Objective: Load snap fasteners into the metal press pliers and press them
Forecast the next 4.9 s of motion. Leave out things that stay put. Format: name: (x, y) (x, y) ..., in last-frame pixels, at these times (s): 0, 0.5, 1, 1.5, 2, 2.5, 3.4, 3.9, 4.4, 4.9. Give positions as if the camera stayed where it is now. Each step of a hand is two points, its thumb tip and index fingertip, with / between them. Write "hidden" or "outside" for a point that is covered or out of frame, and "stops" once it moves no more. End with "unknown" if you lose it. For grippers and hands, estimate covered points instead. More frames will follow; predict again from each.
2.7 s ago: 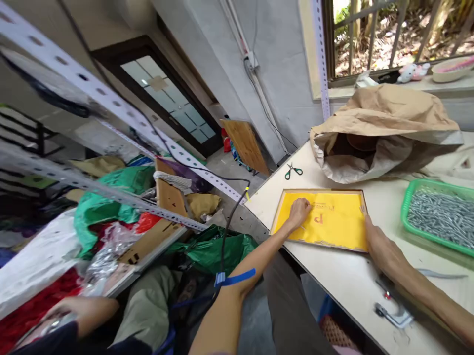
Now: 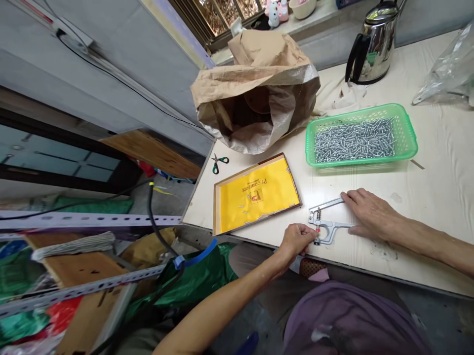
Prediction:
metal press pliers: (328, 221) (345, 218) (343, 216) (329, 214) (330, 213) (328, 222) (326, 220) (326, 220) (326, 223) (326, 226)
left hand: (316, 232)/(316, 237) (352, 225)/(344, 210) (341, 218)/(342, 210) (368, 251)/(356, 223) (284, 232)/(290, 230) (245, 209)/(248, 215) (315, 234)/(315, 235) (316, 236)/(316, 242) (319, 237)/(316, 243) (316, 237)/(314, 247)

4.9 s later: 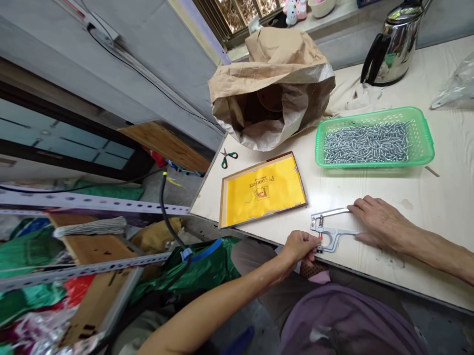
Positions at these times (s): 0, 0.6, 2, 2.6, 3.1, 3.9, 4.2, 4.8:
metal press pliers: (330, 229) (345, 225) (330, 218) (330, 221) (330, 224) (329, 226) stops
small snap fastener: hidden hidden hidden hidden (305, 227) (318, 237) (317, 237) (319, 241)
left hand: (320, 239)/(317, 249) (348, 234)/(348, 213) (280, 225)/(286, 223) (246, 201)/(250, 204) (301, 226)/(300, 226) (320, 239)/(317, 242) (320, 239)/(316, 241) (325, 244)/(318, 248)
right hand: (355, 229)/(349, 213) (354, 230)/(350, 214) (305, 220)/(304, 227) unknown

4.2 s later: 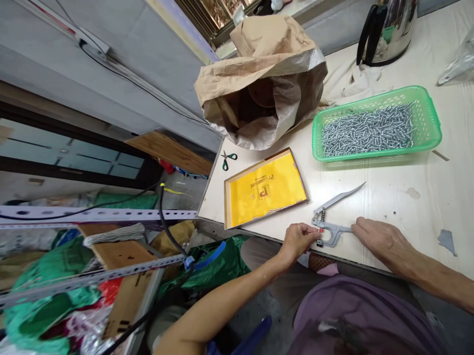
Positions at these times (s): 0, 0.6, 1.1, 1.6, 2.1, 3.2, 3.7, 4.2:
metal press pliers: (333, 221) (333, 222) (333, 226) (332, 227) (341, 221) (349, 217) (332, 211) (330, 213)
left hand: (323, 234)/(320, 237) (328, 239)/(322, 243) (328, 242)/(323, 247) (332, 239)/(322, 246) (343, 238)/(337, 215) (350, 221)/(345, 219) (361, 237)/(353, 211) (296, 235)/(300, 233)
right hand: (367, 230)/(357, 239) (366, 231)/(356, 237) (351, 233)/(339, 198) (350, 229)/(344, 201) (351, 228)/(345, 208) (353, 213)/(358, 217) (350, 213)/(344, 192) (329, 230)/(308, 233)

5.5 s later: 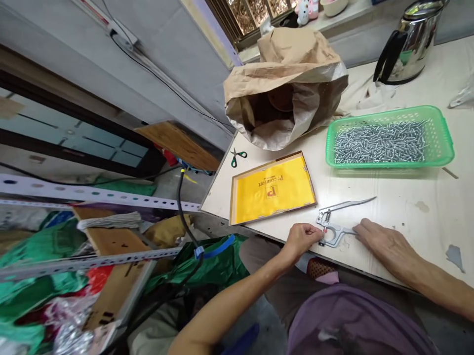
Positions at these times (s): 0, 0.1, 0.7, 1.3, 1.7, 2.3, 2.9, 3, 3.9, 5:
metal press pliers: (338, 224) (338, 224) (338, 224) (337, 226) (339, 231) (340, 234) (341, 235) (341, 236) (346, 237) (357, 230)
small snap fastener: (324, 232) (324, 232) (324, 234) (324, 238) (327, 244) (329, 245) (329, 245) (329, 245) hidden hidden
left hand: (323, 232)/(322, 236) (324, 233)/(322, 237) (323, 236)/(322, 239) (324, 242)/(322, 243) (326, 248)/(325, 251) (330, 248)/(325, 253) (330, 248)/(326, 253) (330, 248)/(327, 253) (341, 245)/(337, 237) (353, 236)/(352, 224)
right hand: (369, 235)/(357, 239) (371, 237)/(357, 239) (373, 237)/(359, 241) (361, 230)/(356, 234) (356, 204)/(352, 211) (352, 241)/(348, 209) (358, 241)/(350, 210) (358, 243)/(351, 210) (363, 237)/(351, 218) (363, 229)/(359, 217)

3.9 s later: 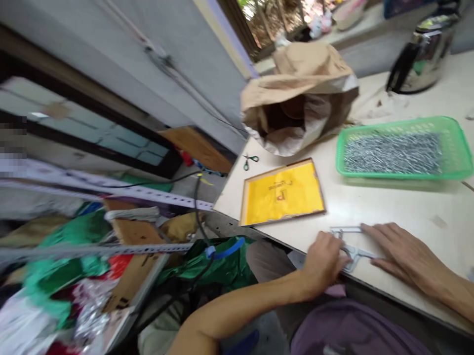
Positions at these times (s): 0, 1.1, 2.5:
metal press pliers: (354, 247) (366, 240) (338, 224)
left hand: (348, 255)/(345, 246) (361, 246)/(361, 233) (327, 243)/(326, 239)
right hand: (372, 248)/(360, 227) (372, 240)/(369, 227) (332, 232)/(322, 236)

